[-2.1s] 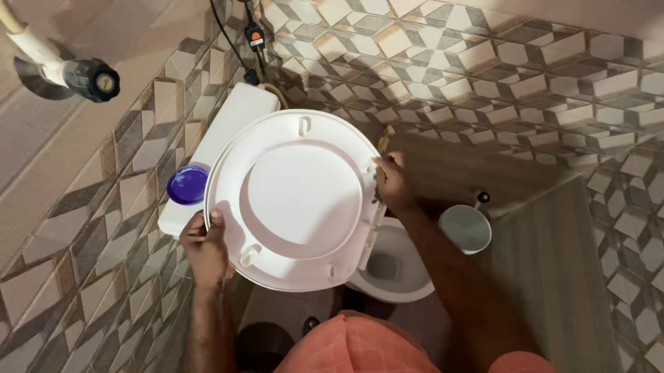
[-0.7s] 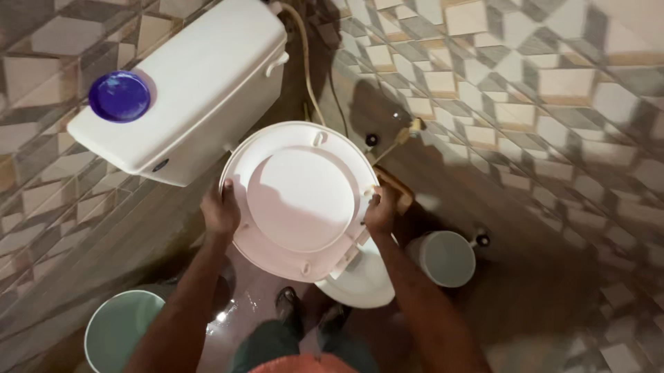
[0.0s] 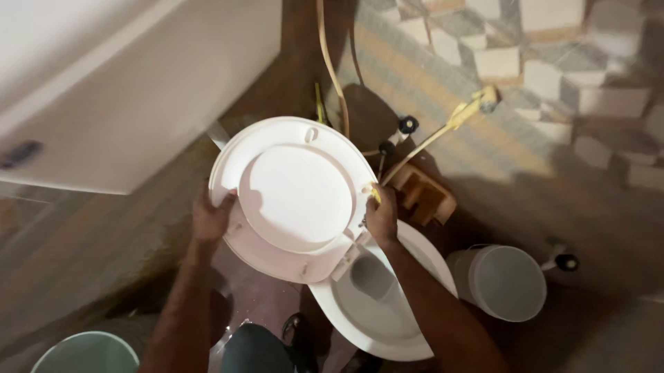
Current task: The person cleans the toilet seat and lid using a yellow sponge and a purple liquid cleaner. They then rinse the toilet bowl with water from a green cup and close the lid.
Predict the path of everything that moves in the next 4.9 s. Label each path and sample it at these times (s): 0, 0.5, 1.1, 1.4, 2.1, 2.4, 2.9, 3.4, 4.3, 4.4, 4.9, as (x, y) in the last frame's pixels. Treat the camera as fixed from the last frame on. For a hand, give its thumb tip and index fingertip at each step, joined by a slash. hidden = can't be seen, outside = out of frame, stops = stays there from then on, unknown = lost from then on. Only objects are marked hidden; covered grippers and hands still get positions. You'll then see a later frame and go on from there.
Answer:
white toilet seat with lid: (293, 199) (280, 190) (273, 185) (273, 183) (274, 184) (273, 182) (270, 182) (273, 181) (272, 185) stops
yellow sponge with steel scrubber: (375, 196) (373, 182) (364, 172) (353, 174) (362, 182) (359, 185) (367, 174) (361, 174) (362, 180) (362, 176) (352, 182)
left hand: (234, 189)/(223, 178) (215, 201)/(201, 180) (224, 202)/(200, 186) (225, 201)/(201, 185) (228, 203)/(196, 184) (227, 203)/(195, 182) (225, 203)/(189, 183) (221, 202)/(186, 179) (220, 203)/(182, 180) (219, 203)/(181, 181) (217, 206)/(175, 184)
right hand: (370, 197)/(373, 184) (370, 180)/(371, 172) (361, 172)/(365, 166) (355, 178)/(356, 176) (365, 165)/(363, 158) (362, 170)/(360, 160) (375, 167)/(372, 158) (364, 156)/(360, 150) (367, 169)/(358, 156) (371, 168)/(364, 155) (356, 164)/(354, 154)

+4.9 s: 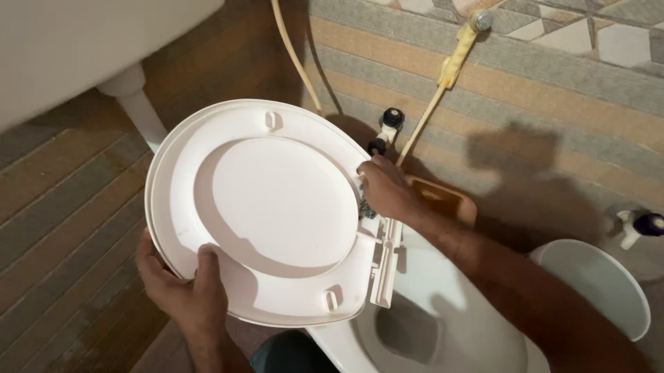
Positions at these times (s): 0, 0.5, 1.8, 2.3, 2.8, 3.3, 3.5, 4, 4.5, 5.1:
yellow sponge with steel scrubber: (366, 203) (369, 193) (364, 179) (361, 175) (358, 171) (359, 181) (357, 180) (356, 183) (358, 174) (347, 163)
left hand: (206, 248)/(151, 228) (201, 248)/(147, 228) (173, 258)/(134, 232) (168, 260)/(131, 233) (169, 263)/(131, 237) (170, 260)/(134, 233) (170, 259)/(133, 234) (168, 263)/(134, 237) (173, 260)/(140, 234) (175, 258)/(141, 231)
right hand: (365, 181)/(360, 172) (373, 180)/(362, 173) (370, 193)/(353, 174) (361, 194)/(349, 175) (358, 170)/(355, 169) (361, 182)/(351, 176) (359, 186)/(350, 177) (360, 184)/(352, 180) (351, 192)/(343, 183) (353, 163)/(350, 157)

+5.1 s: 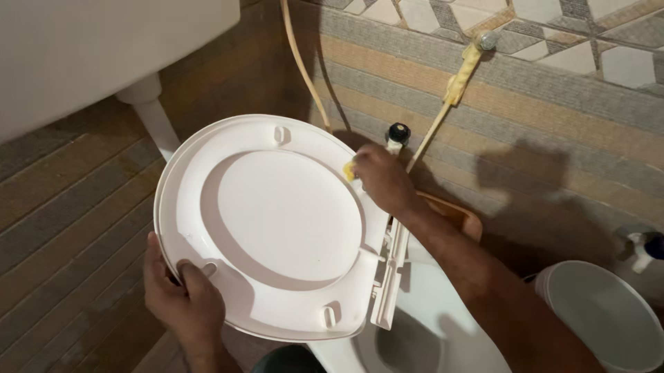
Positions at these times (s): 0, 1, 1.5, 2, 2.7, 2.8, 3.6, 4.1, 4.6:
white toilet seat with lid: (276, 227) (282, 229) (283, 230) (286, 230) (294, 229) (292, 230) (294, 229) (300, 240) (289, 243)
yellow sponge with steel scrubber: (351, 171) (366, 178) (381, 199) (377, 225) (343, 255) (333, 264) (329, 237) (228, 253) (199, 263)
left hand: (182, 263)/(149, 237) (187, 267)/(160, 240) (188, 265)/(165, 238) (188, 262)/(165, 235) (202, 257)/(205, 242) (201, 259)/(206, 245) (206, 261)/(209, 248) (200, 260)/(204, 242) (187, 267)/(191, 243)
right hand: (357, 171)/(354, 165) (373, 181)/(370, 175) (382, 207)/(383, 206) (383, 227)/(385, 229) (355, 255)/(348, 256) (344, 269)/(338, 265) (344, 247)/(336, 247) (235, 263)/(233, 247) (217, 265)/(204, 269)

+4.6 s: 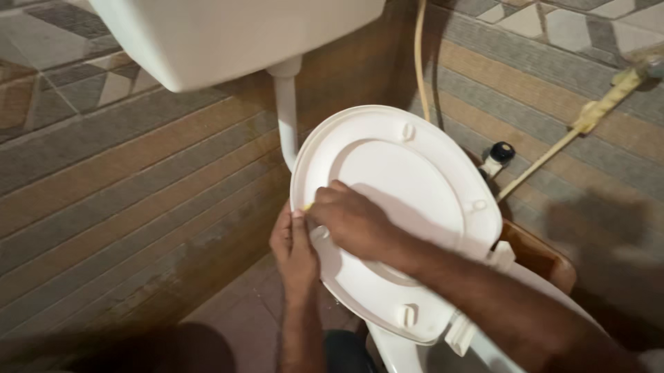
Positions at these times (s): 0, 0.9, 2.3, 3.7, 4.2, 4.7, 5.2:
white toilet seat with lid: (394, 222) (394, 220) (390, 212) (399, 209) (397, 212) (393, 217) (391, 218)
yellow sponge with steel scrubber: (309, 208) (319, 210) (416, 313) (394, 312) (401, 316) (407, 319) (414, 323)
right hand: (326, 216)/(310, 215) (344, 217)/(322, 217) (422, 328)/(407, 311) (414, 327)/(409, 319) (409, 323)/(406, 315) (406, 319)/(407, 316) (426, 345)/(412, 331)

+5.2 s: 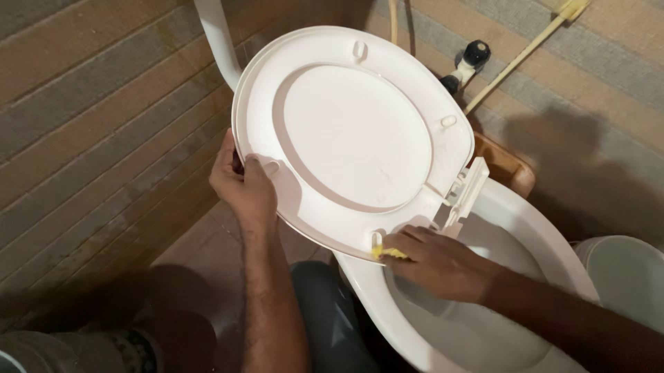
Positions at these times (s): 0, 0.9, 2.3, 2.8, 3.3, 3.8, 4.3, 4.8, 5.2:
white toilet seat with lid: (353, 146) (353, 146) (337, 147) (342, 147) (334, 143) (324, 139) (324, 142) (326, 145) (331, 149)
yellow sponge with steel scrubber: (387, 252) (383, 223) (436, 183) (441, 198) (459, 170) (493, 187) (445, 156) (429, 161) (426, 146)
left hand: (250, 158)/(235, 128) (250, 159)/(233, 126) (237, 151)/(225, 120) (236, 149)/(222, 119) (231, 143)/(217, 115) (227, 150)/(218, 120) (227, 146)/(215, 120) (227, 148)/(211, 120) (231, 152)/(215, 124)
right hand: (400, 271)/(386, 260) (397, 240)/(387, 232) (447, 182)/(438, 182) (452, 195)/(443, 198) (455, 176)/(449, 173) (496, 163)/(489, 156) (434, 174)/(441, 144) (433, 191)/(424, 168) (428, 175)/(422, 159)

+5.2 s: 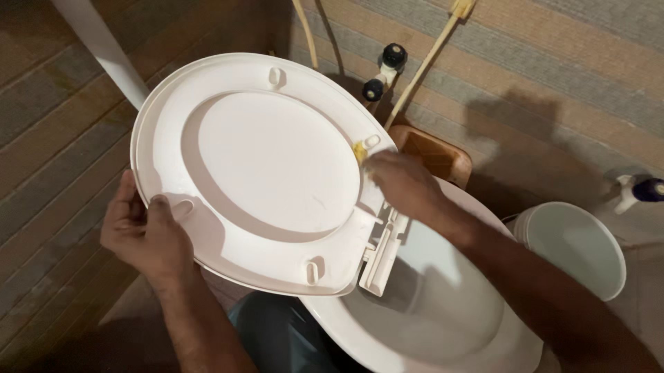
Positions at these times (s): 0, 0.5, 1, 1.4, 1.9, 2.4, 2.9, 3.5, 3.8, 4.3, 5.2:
white toilet seat with lid: (265, 174) (264, 177) (277, 184) (275, 184) (280, 183) (290, 184) (291, 188) (291, 183) (293, 186) (286, 190) (301, 194)
yellow sponge with steel scrubber: (361, 153) (368, 197) (351, 211) (357, 159) (351, 219) (227, 206) (255, 224) (299, 110) (302, 113) (280, 153) (234, 235)
left hand: (156, 197)/(133, 172) (154, 200)/(132, 177) (164, 202)/(143, 177) (161, 201)/(141, 172) (164, 199)/(143, 174) (172, 196)/(151, 173) (172, 198)/(152, 174) (176, 193)/(158, 170) (177, 195)/(158, 172) (179, 192)/(158, 170) (185, 194)/(170, 176)
right hand: (368, 181)/(361, 166) (372, 208)/(363, 194) (369, 218)/(356, 209) (376, 155)/(362, 145) (373, 221)/(360, 218) (217, 183)/(218, 186) (271, 239)/(273, 239) (292, 103)/(306, 105) (305, 110)/(300, 108) (224, 121)/(232, 118) (246, 233)/(253, 235)

